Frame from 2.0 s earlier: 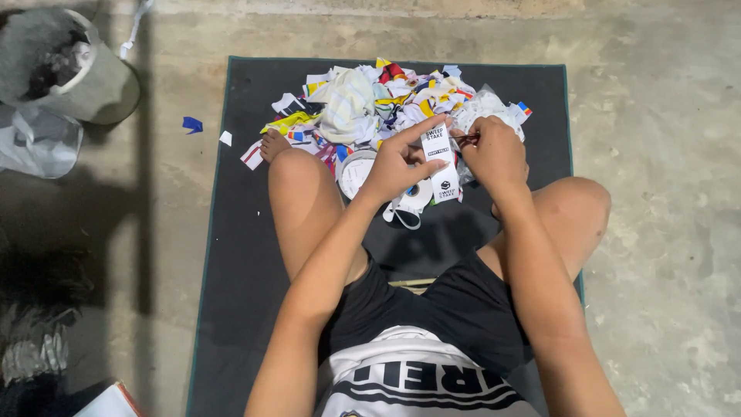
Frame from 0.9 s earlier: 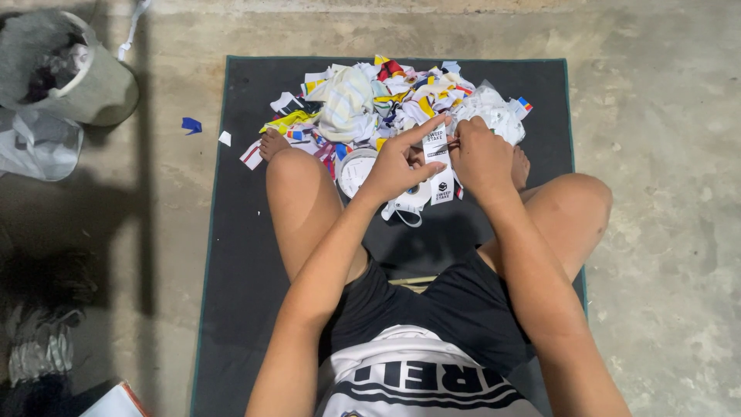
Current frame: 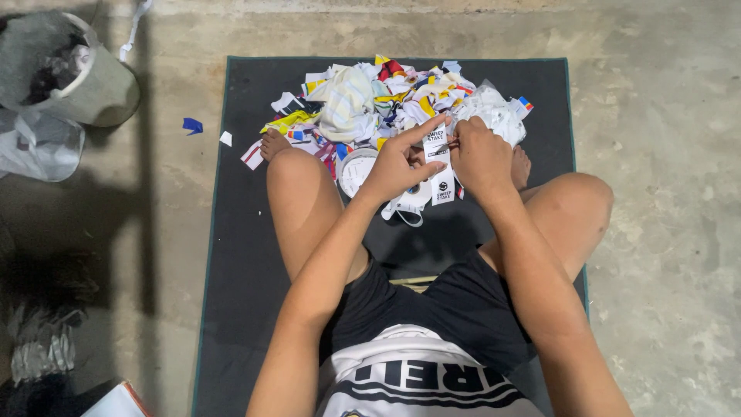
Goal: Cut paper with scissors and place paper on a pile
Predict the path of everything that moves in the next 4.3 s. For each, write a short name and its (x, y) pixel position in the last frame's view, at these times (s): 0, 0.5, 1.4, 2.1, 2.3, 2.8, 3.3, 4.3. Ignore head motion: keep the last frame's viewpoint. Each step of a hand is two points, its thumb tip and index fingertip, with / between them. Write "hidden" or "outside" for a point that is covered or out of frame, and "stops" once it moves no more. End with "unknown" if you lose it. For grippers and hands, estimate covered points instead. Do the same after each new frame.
small black thread snips: (449, 145) (448, 146) (449, 145) (448, 147) (447, 146) (447, 146) (469, 136) (568, 101)
white printed label ribbon: (438, 160) (438, 160) (439, 160) (439, 161) (439, 159) (437, 143) (433, 134) (484, 124)
cut white printed label: hidden hidden hidden hidden hidden (441, 180) (438, 170) (427, 160)
left hand: (441, 166)/(443, 115) (440, 166)/(442, 116) (441, 167)/(443, 116) (441, 168)/(445, 117) (442, 168)/(446, 117) (440, 166)/(443, 119) (440, 162)/(440, 109) (427, 151)/(418, 104)
right hand: (458, 143)/(460, 142) (456, 143)/(460, 142) (455, 143)/(460, 143) (458, 145)/(458, 143) (458, 145)/(457, 143) (457, 147)/(457, 145) (473, 132)/(474, 134) (539, 85)/(538, 92)

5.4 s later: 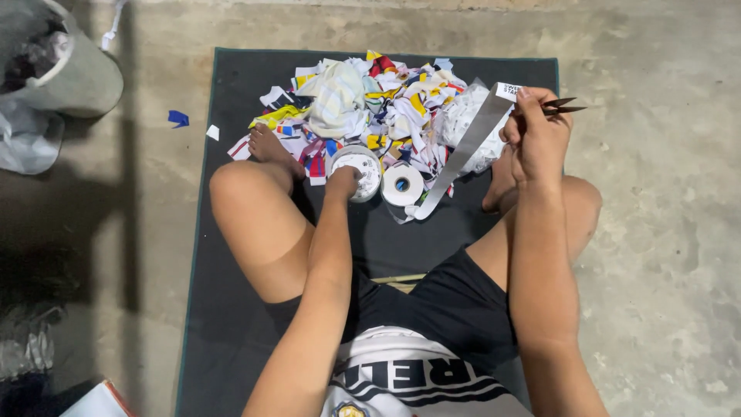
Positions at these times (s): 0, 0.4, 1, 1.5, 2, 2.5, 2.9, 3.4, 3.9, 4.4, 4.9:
small black thread snips: (553, 107) (550, 109) (538, 113) (480, 120) (465, 125) (446, 141) (451, 116) (449, 121) (493, 112) (487, 118) (464, 132)
white printed label ribbon: (471, 141) (469, 145) (461, 148) (429, 131) (399, 130) (413, 148) (412, 143) (421, 144) (429, 143) (435, 139) (433, 148)
left hand: (354, 181)/(360, 176) (354, 181)/(360, 175) (413, 139)/(404, 121) (436, 123)/(429, 73) (411, 118)/(407, 85) (434, 149)/(444, 132) (425, 123)/(429, 116) (432, 133)/(436, 124) (430, 136)/(437, 109) (441, 149)/(436, 105) (431, 135)/(439, 123)
right hand: (523, 90)/(521, 94) (521, 94)/(518, 99) (505, 98)/(503, 105) (446, 120)/(447, 127) (445, 132)/(458, 129) (450, 146)/(446, 142) (445, 136)/(460, 104) (462, 113)/(457, 81) (495, 102)/(505, 101) (468, 114)/(479, 116) (466, 114)/(476, 80)

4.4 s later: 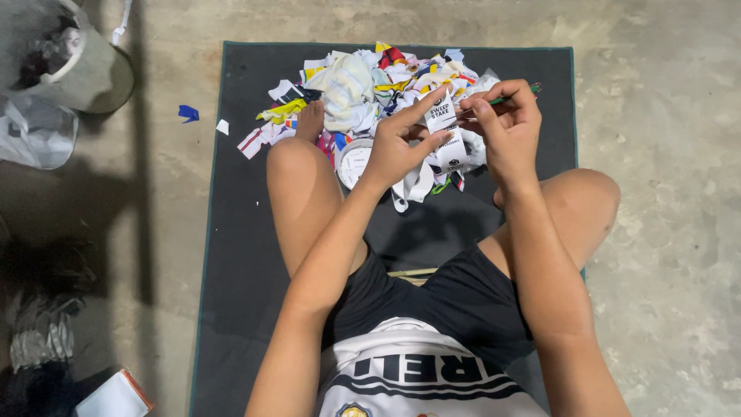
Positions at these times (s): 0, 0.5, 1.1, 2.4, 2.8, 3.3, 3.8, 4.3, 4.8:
small black thread snips: (496, 102) (472, 118) hidden (475, 133) (461, 140) stops
white printed label ribbon: (442, 125) (441, 135) (442, 131) (446, 147) stops
left hand: (448, 135)/(443, 90) (438, 121)/(447, 109) (442, 131)/(455, 129) (450, 155)/(455, 102) (451, 158)/(455, 105) (449, 158)/(453, 104) (448, 159)/(453, 106) stops
right hand: (476, 98)/(487, 101) (474, 100)/(485, 64) (457, 128)/(452, 113) (473, 113)/(472, 107) (465, 126)/(461, 114) (465, 128)/(459, 110) (468, 127)/(463, 106) (469, 129)/(462, 112) (472, 129)/(461, 112)

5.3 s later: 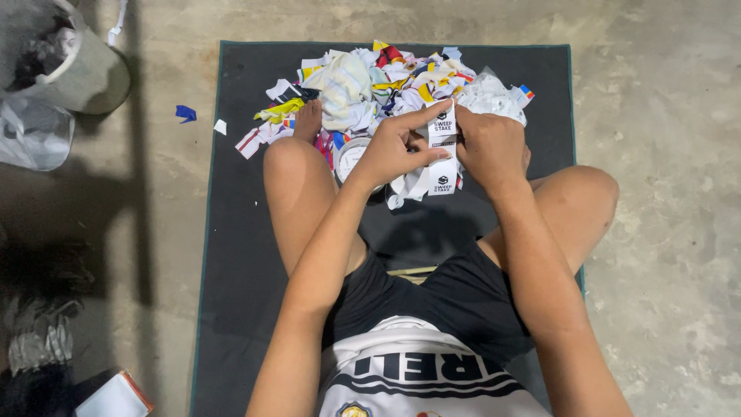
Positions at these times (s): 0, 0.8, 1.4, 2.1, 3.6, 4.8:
small black thread snips: (456, 139) (457, 140) (456, 139) (456, 139) (456, 137) (473, 118)
right hand: (463, 127)/(455, 114) (463, 125)/(457, 115) (461, 128)/(456, 118) (462, 127)/(456, 117) (465, 128)/(456, 111) (475, 123)/(477, 113)

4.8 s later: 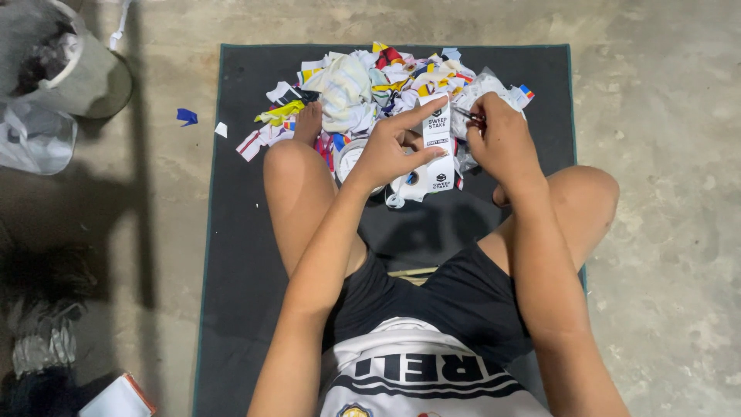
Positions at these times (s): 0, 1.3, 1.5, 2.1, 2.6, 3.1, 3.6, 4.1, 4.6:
small black thread snips: (472, 118) (457, 138) (454, 139) (451, 141) (451, 141) (450, 142) (511, 103) (521, 96) (555, 82)
white printed label ribbon: (437, 142) (440, 149) (440, 149) (439, 146) (439, 140) (438, 136) (436, 125) (456, 110) (464, 128)
cut white printed label: hidden hidden hidden hidden hidden (439, 172) (440, 167) (439, 151) (394, 109)
left hand: (443, 154)/(446, 96) (446, 156)/(455, 104) (448, 159)/(455, 108) (446, 159)/(454, 108) (445, 158)/(452, 108) (444, 158)/(451, 111) (446, 157)/(453, 100) (443, 149)/(441, 92) (400, 105)/(395, 99)
right hand: (475, 123)/(476, 113) (456, 138)/(467, 140) (454, 138)/(466, 139) (451, 137)/(465, 139) (449, 133)/(463, 137) (450, 133)/(462, 138) (484, 105)/(487, 109) (482, 100)/(487, 105) (515, 85)/(523, 93)

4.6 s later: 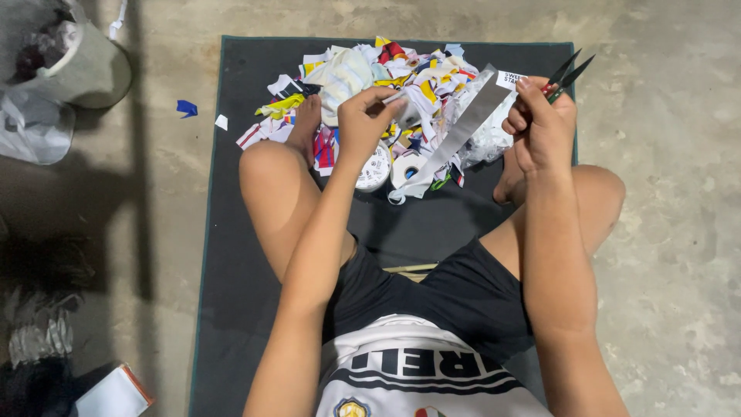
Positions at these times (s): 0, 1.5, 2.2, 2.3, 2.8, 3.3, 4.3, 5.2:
small black thread snips: (560, 80) (546, 83) (506, 96) (496, 101) (475, 116) (469, 110) (464, 122) (471, 125)
white printed label ribbon: (468, 125) (463, 128) (445, 131) (446, 126) (429, 111) (419, 112) (431, 137) (438, 128)
cut white printed label: (397, 104) (373, 164) hidden hidden hidden hidden hidden hidden
left hand: (403, 101)/(399, 95) (358, 150)/(356, 136) (426, 115)/(431, 78) (436, 117)/(436, 78) (422, 107)/(417, 72) (421, 118)/(414, 76) (441, 135)/(445, 91) (439, 137)/(439, 98)
right hand: (520, 82)/(528, 90) (507, 84)/(508, 89) (469, 104)/(474, 106) (462, 110)/(470, 113) (447, 134)/(452, 134) (461, 125)/(460, 121) (446, 125)/(449, 116) (458, 120)/(479, 122)

